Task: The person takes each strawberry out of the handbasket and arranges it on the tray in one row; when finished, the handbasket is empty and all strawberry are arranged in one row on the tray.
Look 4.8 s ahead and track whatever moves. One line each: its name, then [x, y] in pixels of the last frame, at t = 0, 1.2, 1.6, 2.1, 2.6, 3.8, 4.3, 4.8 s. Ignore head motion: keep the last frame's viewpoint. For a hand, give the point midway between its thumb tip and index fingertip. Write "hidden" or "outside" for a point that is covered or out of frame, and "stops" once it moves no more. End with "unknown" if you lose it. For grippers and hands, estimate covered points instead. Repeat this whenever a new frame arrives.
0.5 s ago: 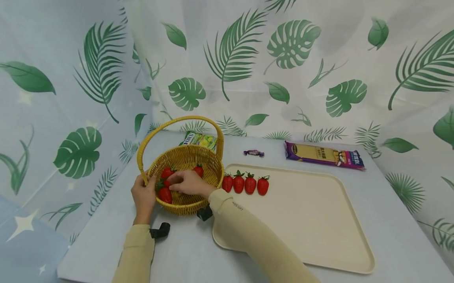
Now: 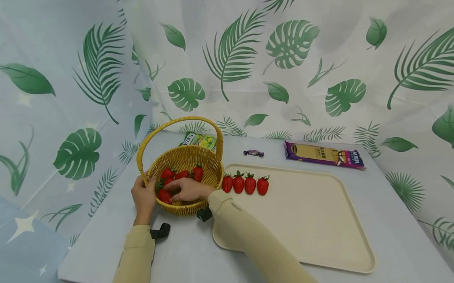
red strawberry: [164, 196] [170, 196] [175, 191] [197, 184] [227, 183] [283, 185] [282, 190] [280, 189]
right hand: [175, 194] [175, 197] [179, 190] [201, 181] [233, 178] [289, 178] [289, 183] [287, 184]

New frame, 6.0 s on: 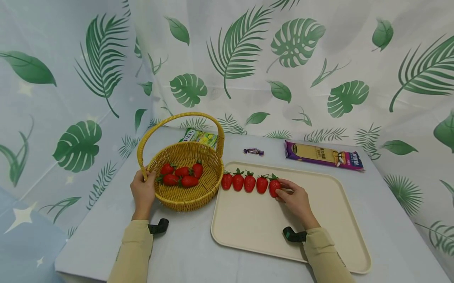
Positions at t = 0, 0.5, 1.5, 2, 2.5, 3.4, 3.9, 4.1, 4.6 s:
red strawberry: [189, 181] [189, 181] [189, 181] [189, 181] [189, 181] [186, 191] stops
right hand: [284, 184] [287, 183] [233, 170] [201, 172] [194, 173] [191, 189] [190, 197] [191, 199] [189, 194]

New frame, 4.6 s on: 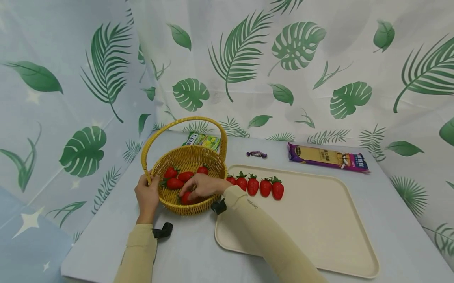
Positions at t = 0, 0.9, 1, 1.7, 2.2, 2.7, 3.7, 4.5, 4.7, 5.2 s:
red strawberry: [187, 197] [208, 182] [214, 181] [249, 188] [275, 190] [290, 188] [295, 192] [291, 191] stops
right hand: [192, 197] [212, 180] [218, 180] [254, 184] [280, 184] [297, 182] [303, 186] stops

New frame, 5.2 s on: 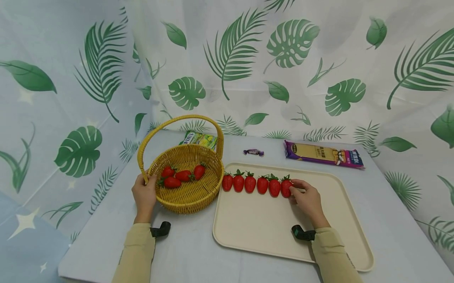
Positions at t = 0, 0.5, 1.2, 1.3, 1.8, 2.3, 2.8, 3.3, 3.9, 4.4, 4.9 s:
red strawberry: [172, 182] [172, 182] [172, 182] [172, 182] [172, 182] [172, 182] [172, 182] [172, 182] [170, 182] [168, 187] [164, 192]
right hand: [298, 183] [302, 181] [265, 184] [260, 185] [237, 177] [222, 175] [206, 173] [185, 177] [179, 176] [177, 184] [175, 191]

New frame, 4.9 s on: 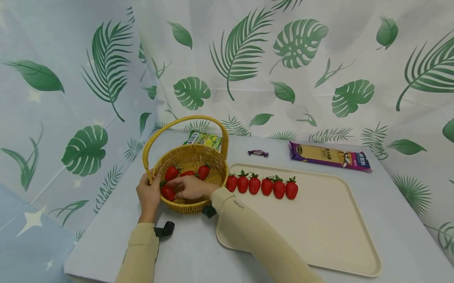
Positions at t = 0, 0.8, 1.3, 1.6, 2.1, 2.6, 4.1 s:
red strawberry: [168, 192] [172, 195] [174, 195] [176, 190] [187, 187] [208, 185] [285, 179]
right hand: [179, 191] [179, 196] [180, 199] [180, 192] [190, 185] [212, 182] [288, 174]

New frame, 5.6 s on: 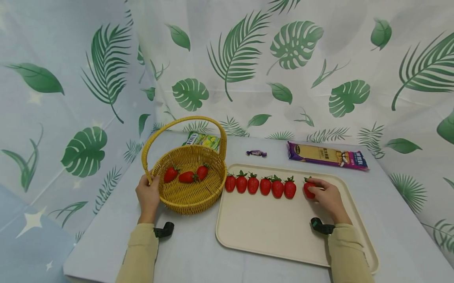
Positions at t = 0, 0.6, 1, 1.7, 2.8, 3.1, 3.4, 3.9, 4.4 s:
right hand: [316, 182] [311, 184] [310, 184] [317, 179] [260, 176] [239, 173] [224, 171] [208, 175] [199, 171]

